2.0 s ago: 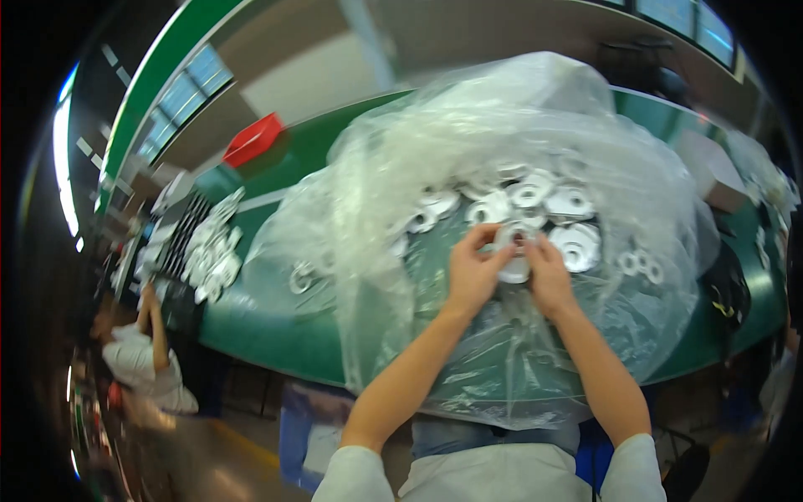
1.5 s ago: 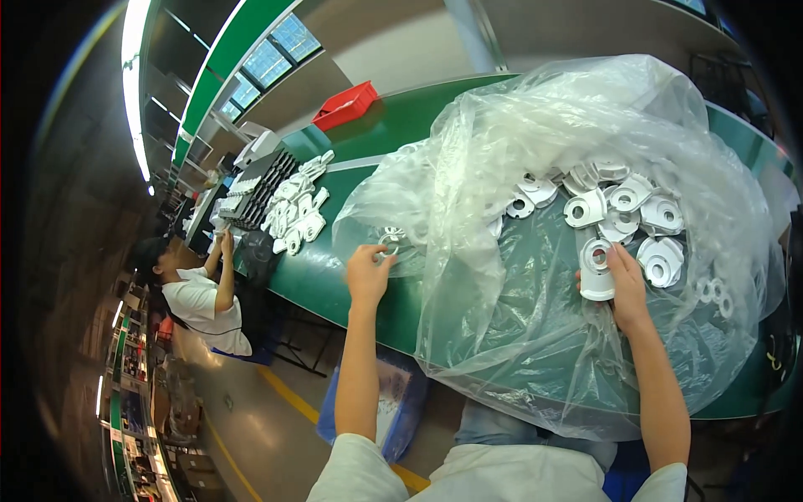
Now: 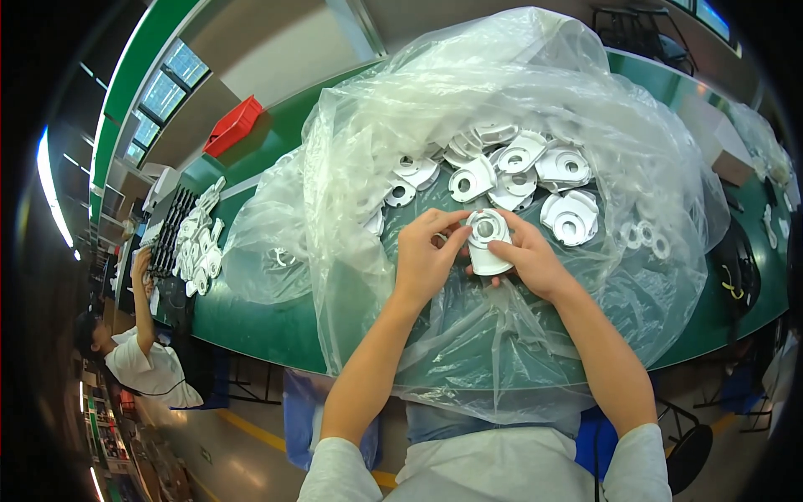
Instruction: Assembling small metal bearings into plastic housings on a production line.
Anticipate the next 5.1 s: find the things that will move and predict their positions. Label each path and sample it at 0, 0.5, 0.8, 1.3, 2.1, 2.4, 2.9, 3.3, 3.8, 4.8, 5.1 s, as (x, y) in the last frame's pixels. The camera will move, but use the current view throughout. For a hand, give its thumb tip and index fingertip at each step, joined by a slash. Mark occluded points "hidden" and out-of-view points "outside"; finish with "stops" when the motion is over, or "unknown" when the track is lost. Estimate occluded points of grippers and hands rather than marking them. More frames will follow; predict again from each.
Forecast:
white plastic housing: (489, 245) (488, 247) (489, 251) (490, 255) (482, 274) (481, 267) (480, 251) (484, 259) (474, 263) hidden hidden
thin metal ring: (484, 227) (484, 231) (484, 235) (485, 240) (476, 262) (472, 255) (475, 249) (476, 244) (464, 251) hidden hidden
left hand: (469, 229)/(470, 214) (465, 229)/(466, 219) (465, 232)/(470, 231) (470, 235)/(467, 221) (469, 245)/(468, 242) (464, 238)/(463, 235) (468, 253)/(468, 244) (475, 250)/(477, 228) (453, 246)/(451, 242) (405, 205)/(405, 185) (452, 201)/(452, 185)
right hand: (491, 243)/(479, 218) (490, 250)/(477, 219) (486, 254)/(475, 227) (495, 224)/(475, 235) (482, 240)/(474, 266) (482, 233)/(472, 264) (483, 256)/(484, 258) (491, 237)/(469, 244) (484, 270)/(466, 244) (478, 266)/(472, 265) (592, 228)/(582, 216)

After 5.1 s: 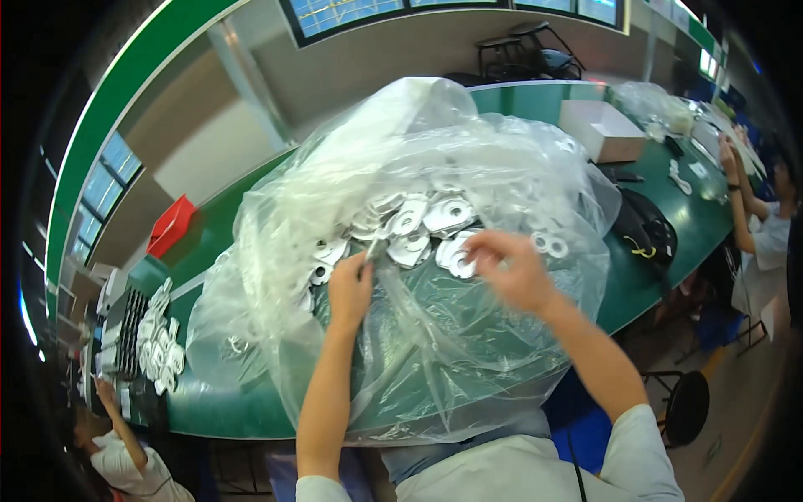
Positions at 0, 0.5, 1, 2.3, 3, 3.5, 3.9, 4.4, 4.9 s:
white plastic housing: (371, 248) (381, 271) (378, 287) (414, 289) (409, 288) (406, 301) (405, 305) (406, 295) (404, 294)
thin metal ring: hidden hidden hidden hidden (270, 316) (395, 296) (399, 294) (404, 284) (402, 283)
round metal bearing: hidden hidden (573, 188) (412, 277) (405, 277) (398, 296) (400, 295) (404, 284) (402, 283)
left hand: (369, 267)/(365, 253) (364, 281)/(374, 257) (362, 281)/(360, 257) (246, 335)/(244, 330) (263, 311)/(266, 300) (398, 283)/(393, 277) (401, 280)/(397, 272) (386, 280)/(389, 275) (386, 282)/(388, 272)
right hand: (483, 256)/(472, 249) (571, 219)/(575, 211) (571, 187)/(572, 185) (415, 268)/(408, 278) (415, 278)/(398, 274) (418, 314)/(391, 285) (407, 306)/(390, 287) (411, 298)/(395, 278) (410, 294)/(395, 272)

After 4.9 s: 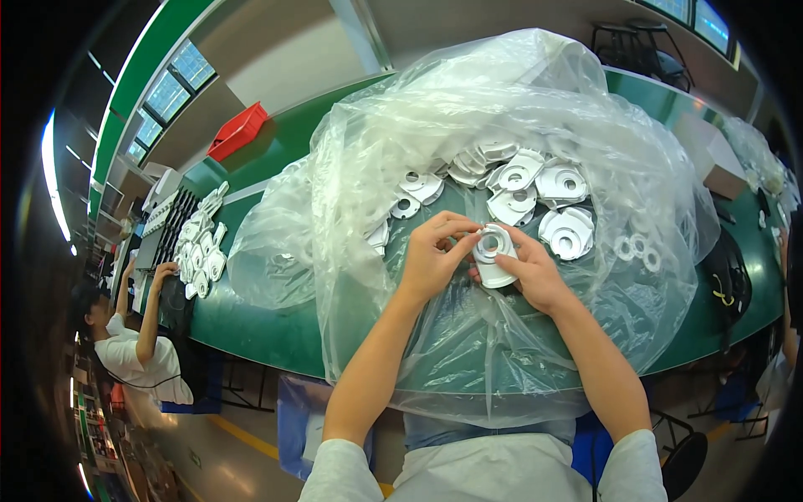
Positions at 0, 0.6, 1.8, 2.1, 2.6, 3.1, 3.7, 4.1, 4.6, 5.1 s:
white plastic housing: (494, 256) (493, 255) (496, 276) (492, 268) (496, 255) (497, 260) (493, 259) (235, 321) hidden hidden
thin metal ring: (491, 242) (491, 241) (493, 262) (488, 254) (489, 251) (490, 248) (489, 246) hidden hidden hidden
round metal bearing: (491, 242) (491, 241) (493, 262) (488, 254) (489, 251) (490, 248) (489, 246) hidden hidden hidden
left hand: (475, 237)/(480, 227) (476, 237)/(480, 235) (484, 249)/(485, 244) (480, 245)/(481, 240) (488, 257)/(487, 247) (494, 262)/(493, 232) (470, 242)/(473, 236) (224, 319)/(228, 318) (257, 229)/(242, 214) (438, 219)/(427, 189)
right hand: (496, 257)/(485, 229) (496, 256)/(485, 229) (501, 244)/(489, 273) (496, 246)/(484, 264) (501, 261)/(496, 256) (511, 238)/(489, 246) (501, 260)/(488, 242) (504, 253)/(495, 255) (504, 258)/(495, 256) (655, 321)/(640, 300)

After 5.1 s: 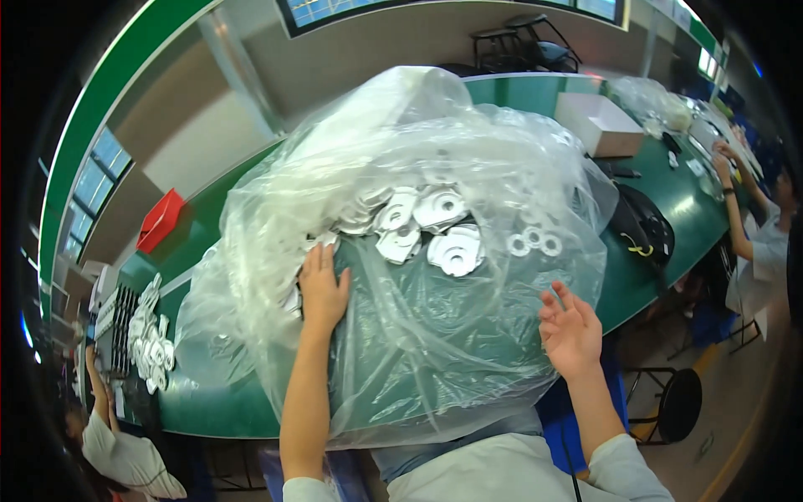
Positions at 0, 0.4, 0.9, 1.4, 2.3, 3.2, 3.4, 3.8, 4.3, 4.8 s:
white plastic housing: (322, 243) (329, 240) (339, 252) (340, 250) (337, 251) (360, 258) (383, 271) (391, 275) (373, 263) (370, 268)
round metal bearing: hidden hidden hidden hidden hidden (545, 182) (448, 217) (383, 274) (416, 252) (400, 277)
left hand: (345, 271)/(328, 246) (336, 265)/(326, 260) (334, 264)/(321, 269) (333, 263)/(319, 268) (330, 266)/(325, 269) (354, 271)/(343, 254) (378, 284)/(363, 255) (389, 288)/(375, 250) (367, 282)/(367, 268) (376, 295)/(389, 277)
right hand: (570, 300)/(549, 286) (620, 339)/(596, 338) (583, 213)/(581, 202) (539, 218)/(534, 193) (533, 235)/(534, 230) (558, 176)/(552, 186) (473, 204)/(468, 212) (404, 268)/(403, 263) (429, 244)/(420, 246) (411, 259)/(404, 259)

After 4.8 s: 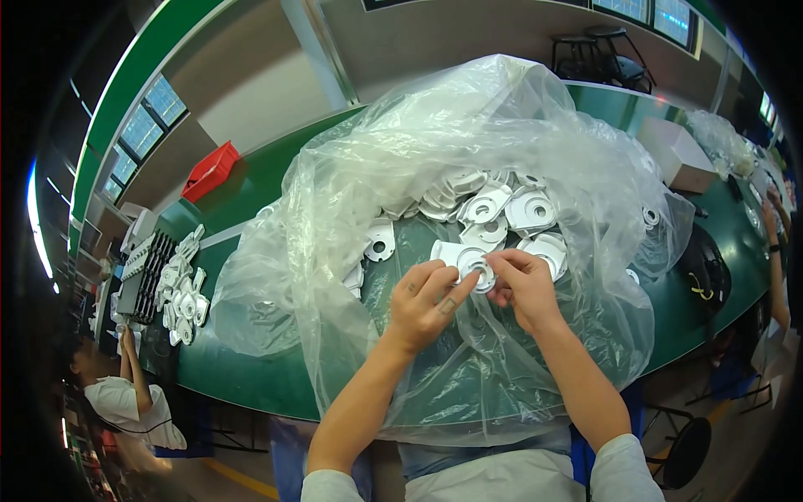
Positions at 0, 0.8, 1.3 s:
white plastic housing: (457, 261) (461, 253) (475, 260)
round metal bearing: (478, 274) (473, 254) hidden
left hand: (452, 289)/(474, 273) (462, 283)/(471, 255) (474, 308)/(471, 281)
right hand: (494, 257)/(484, 256) (479, 270)/(469, 252) (500, 258)/(483, 257)

